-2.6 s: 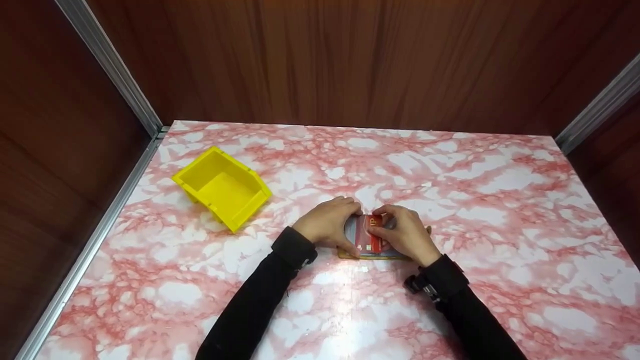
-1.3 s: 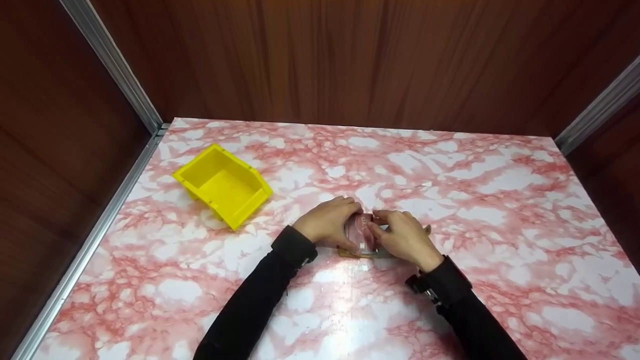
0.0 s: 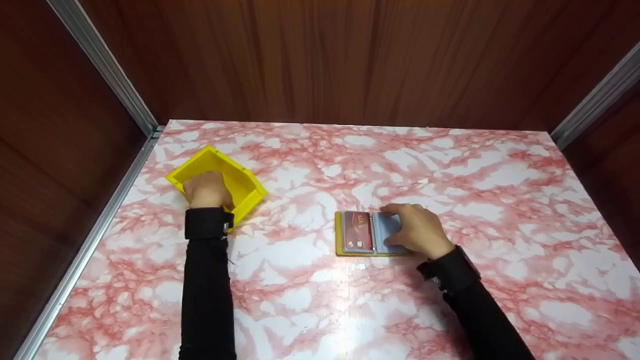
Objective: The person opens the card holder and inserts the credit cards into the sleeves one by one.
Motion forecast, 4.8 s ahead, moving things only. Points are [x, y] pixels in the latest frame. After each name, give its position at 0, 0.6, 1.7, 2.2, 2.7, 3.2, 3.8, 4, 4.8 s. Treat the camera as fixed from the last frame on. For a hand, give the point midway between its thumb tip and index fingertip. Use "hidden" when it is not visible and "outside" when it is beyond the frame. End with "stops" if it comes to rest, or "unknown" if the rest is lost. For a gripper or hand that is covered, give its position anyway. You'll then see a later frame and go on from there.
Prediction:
left hand: [231, 194] [232, 196] [234, 194] [225, 174] [225, 205] [229, 193] [270, 133] [290, 144] [278, 158]
right hand: [388, 224] [395, 228] [394, 227] [394, 227] [394, 228] [394, 228] [395, 219] [400, 201] [451, 179]

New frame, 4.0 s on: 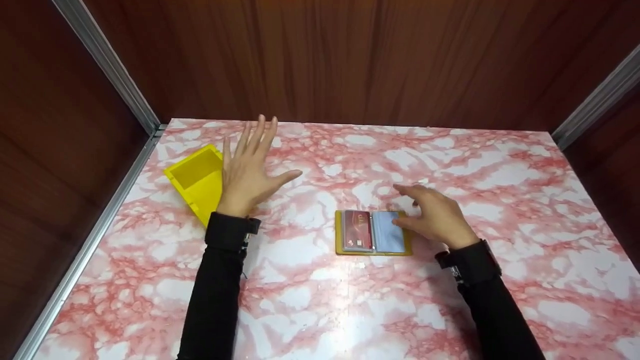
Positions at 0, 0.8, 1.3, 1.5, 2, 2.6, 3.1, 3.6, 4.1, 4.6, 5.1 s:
yellow card holder: [373, 232] [373, 232] [373, 232] [374, 233] [392, 228] [394, 233] stops
left hand: [290, 143] [279, 157] [350, 226] [355, 223] [391, 240] [400, 255] stops
right hand: [400, 201] [451, 179] [400, 232] [400, 231] [403, 219] [410, 225] [417, 222] [422, 230] [418, 227] [407, 222] [403, 219]

